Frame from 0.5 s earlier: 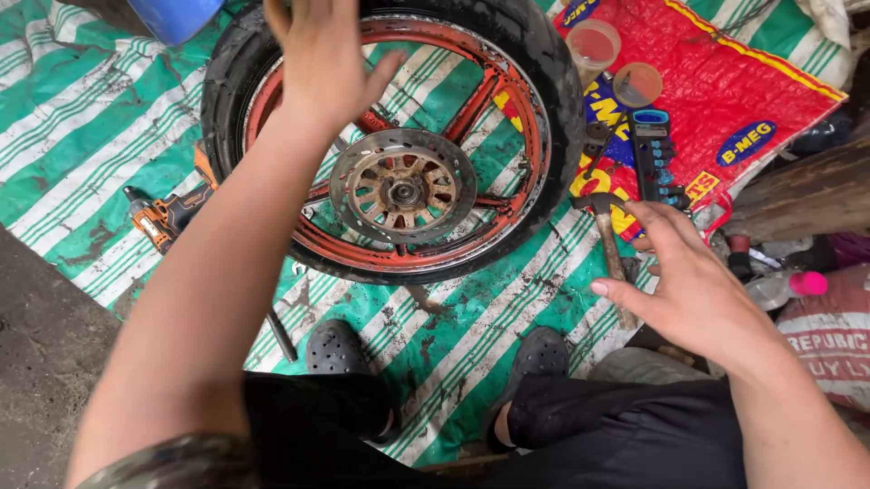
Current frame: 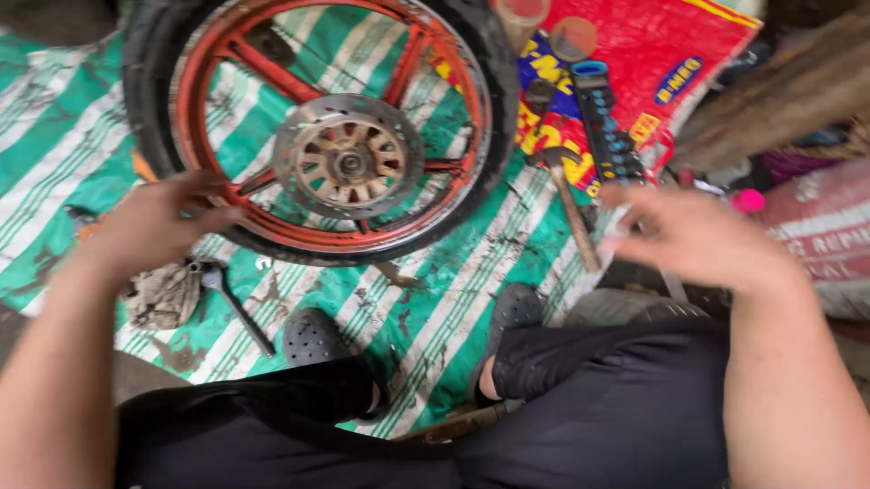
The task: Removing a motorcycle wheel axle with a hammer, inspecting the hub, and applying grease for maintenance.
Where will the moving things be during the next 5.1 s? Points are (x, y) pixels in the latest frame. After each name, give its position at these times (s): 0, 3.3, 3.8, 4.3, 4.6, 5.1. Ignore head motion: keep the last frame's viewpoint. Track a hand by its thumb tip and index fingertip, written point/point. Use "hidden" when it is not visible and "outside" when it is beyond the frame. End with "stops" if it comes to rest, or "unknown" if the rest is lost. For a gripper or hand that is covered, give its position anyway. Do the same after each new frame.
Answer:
orange-handled pick tool: hidden outside outside outside (748, 456) (458, 207)
right hand: (606, 253)/(598, 202) (604, 368)/(620, 356) outside outside outside/(815, 471) (470, 215)/(449, 181)

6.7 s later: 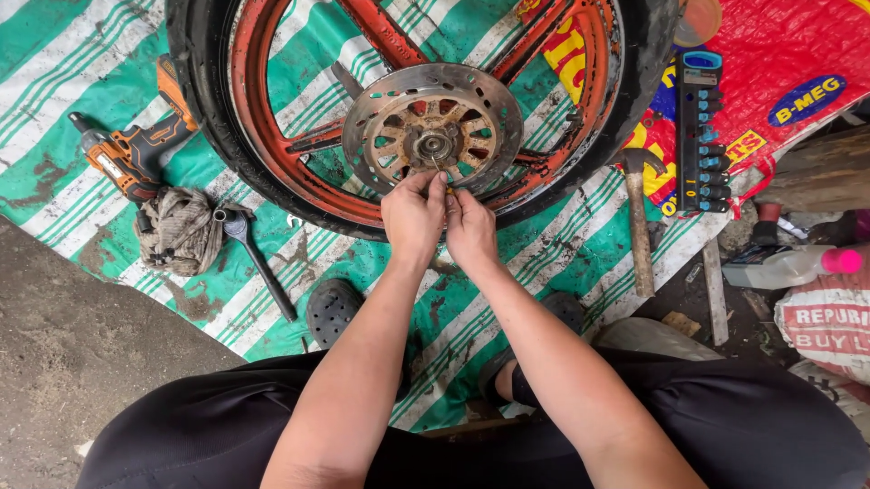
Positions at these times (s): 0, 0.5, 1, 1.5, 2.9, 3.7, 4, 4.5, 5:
orange-handled pick tool: (447, 187) (447, 191) (446, 185) (457, 184) (456, 179) (472, 189) (476, 185) (500, 186) outside
left hand: (443, 174)/(443, 173) (441, 175)/(442, 173) (441, 172)/(442, 174) (450, 166)/(453, 173) (419, 171)/(422, 176) (409, 179)/(416, 172) (405, 192)/(413, 181) (404, 189)/(412, 179) (427, 214)/(438, 213)
right hand: (450, 197)/(444, 207) (448, 196)/(441, 208) (447, 197)/(436, 214) (458, 200)/(456, 192) (467, 187)/(459, 181) (471, 185)/(466, 178) (471, 183)/(463, 174) (504, 179)/(497, 172) outside

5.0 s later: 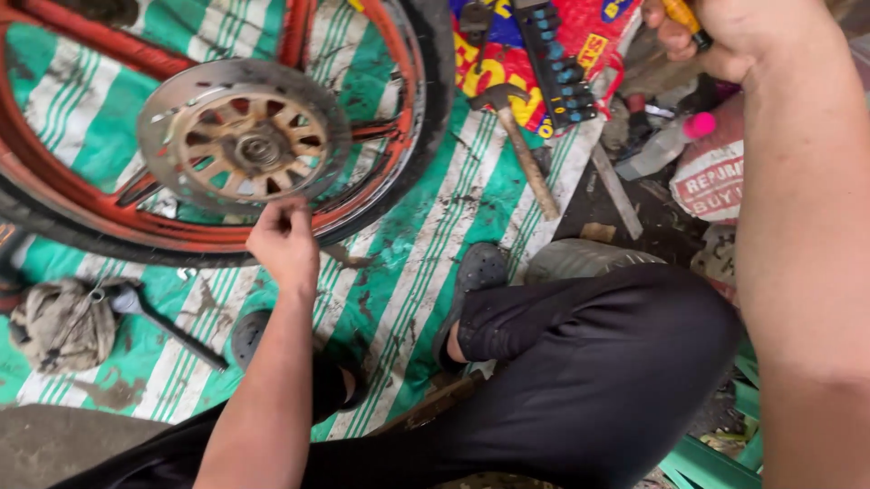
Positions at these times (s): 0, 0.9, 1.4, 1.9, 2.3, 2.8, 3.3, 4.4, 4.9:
orange-handled pick tool: (680, 14) (554, 65) (521, 79) (534, 76) (553, 74) (669, 252) outside (552, 104) (545, 81)
left hand: (298, 214)/(308, 209) (302, 272)/(306, 274) (310, 273)/(312, 276) (314, 272)/(316, 274) (344, 264)/(343, 266) (339, 246)/(340, 245) (331, 241)/(331, 246) (343, 266)/(338, 275) (330, 283)/(324, 292)
right hand: outside/(646, 3) (536, 73)/(530, 81) (522, 78)/(518, 78) (538, 72)/(535, 73) (564, 87)/(556, 78) (665, 244)/(663, 247) outside (535, 109)/(546, 107) (533, 90)/(539, 76)

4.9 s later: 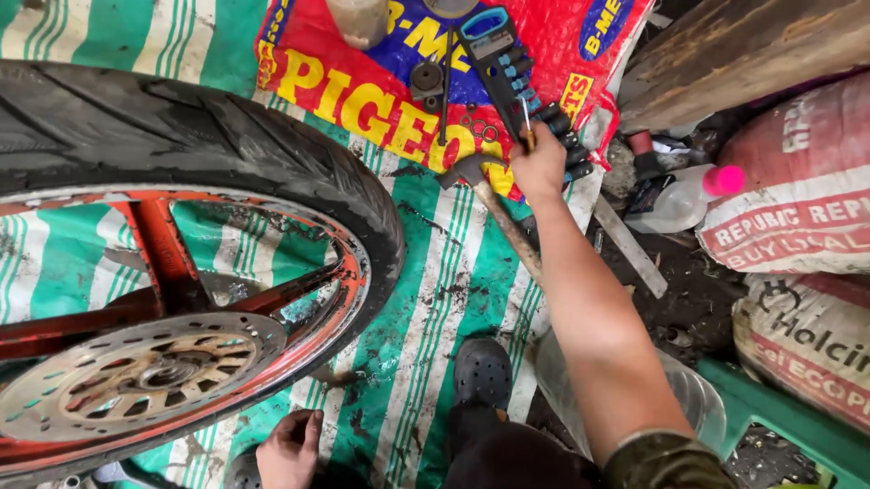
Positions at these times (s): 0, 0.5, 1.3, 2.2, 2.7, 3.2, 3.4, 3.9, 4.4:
orange-handled pick tool: (529, 133) (525, 172) hidden hidden hidden hidden hidden hidden hidden
left hand: (318, 412)/(316, 416) (333, 424)/(333, 423) outside outside outside outside outside outside outside
right hand: (516, 147)/(521, 128) (515, 179)/(521, 167) (547, 354)/(544, 300) (262, 396)/(205, 336) (182, 420)/(211, 320) (335, 430)/(293, 374) (446, 437)/(418, 370) (495, 386)/(481, 305) (515, 373)/(491, 294)

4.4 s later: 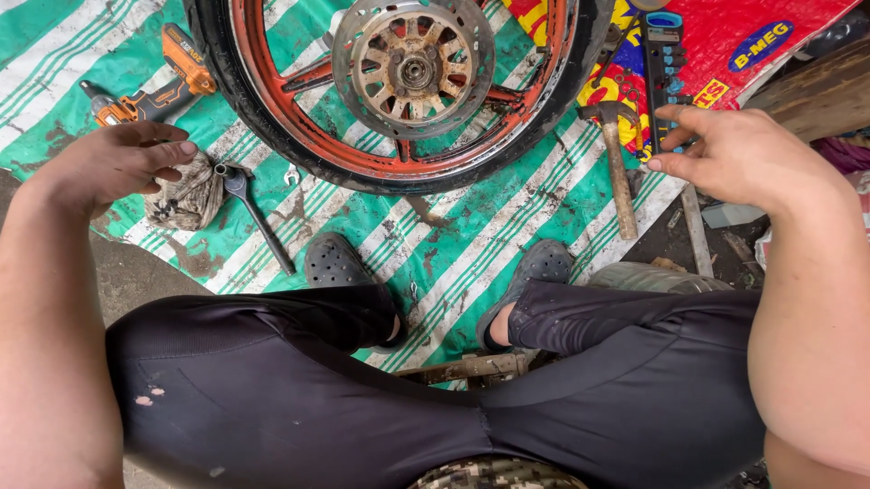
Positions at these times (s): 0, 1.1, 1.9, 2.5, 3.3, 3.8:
left hand: (194, 148)/(188, 146) (196, 151)/(188, 146) (195, 152)/(186, 146) (195, 152)/(186, 145) (202, 138)/(195, 124) (209, 130)/(205, 116)
right hand: (658, 162)/(657, 114) (659, 159)/(662, 110) (668, 154)/(673, 106) (683, 148)/(690, 103) (462, 170)/(438, 141) (440, 151)/(422, 123)

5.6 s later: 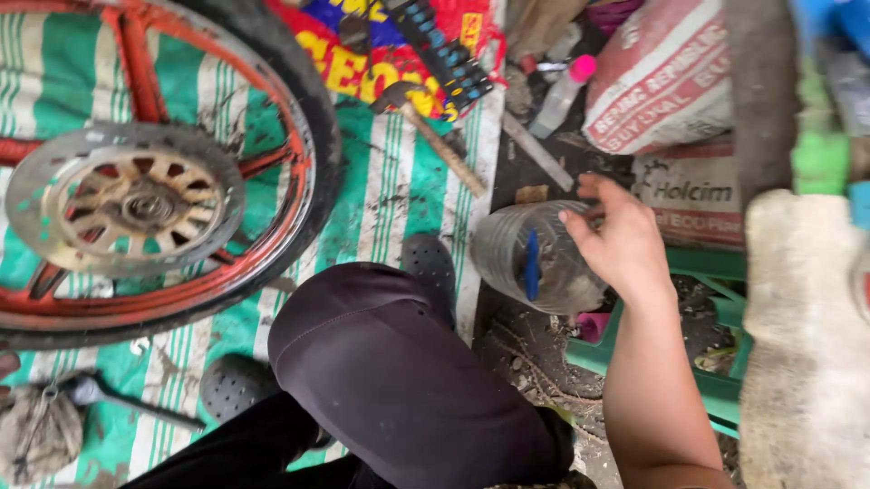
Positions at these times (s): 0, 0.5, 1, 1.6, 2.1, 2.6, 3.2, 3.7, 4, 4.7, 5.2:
white tub of blue grease: (862, 288) outside (827, 223) (313, 320) stops
right hand: (565, 217)/(580, 183) outside (720, 231)/outside (336, 341)/(307, 279) (368, 319)/(355, 297) (376, 298)/(349, 294) (342, 317)/(330, 309) (215, 260)/(192, 198) (203, 255)/(188, 189) (198, 260)/(177, 189) (224, 248)/(184, 192)

